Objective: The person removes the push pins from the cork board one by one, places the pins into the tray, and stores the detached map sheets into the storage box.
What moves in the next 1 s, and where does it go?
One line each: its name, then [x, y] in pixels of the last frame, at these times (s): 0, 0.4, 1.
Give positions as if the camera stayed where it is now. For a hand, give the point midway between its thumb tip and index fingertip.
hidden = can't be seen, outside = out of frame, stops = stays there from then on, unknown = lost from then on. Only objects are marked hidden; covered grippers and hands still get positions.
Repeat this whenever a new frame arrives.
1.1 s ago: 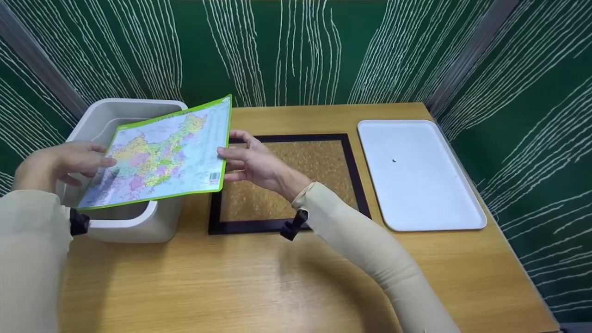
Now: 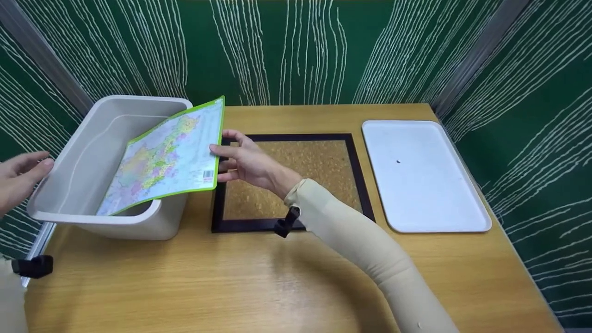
left hand: [63, 153] [77, 158] unknown

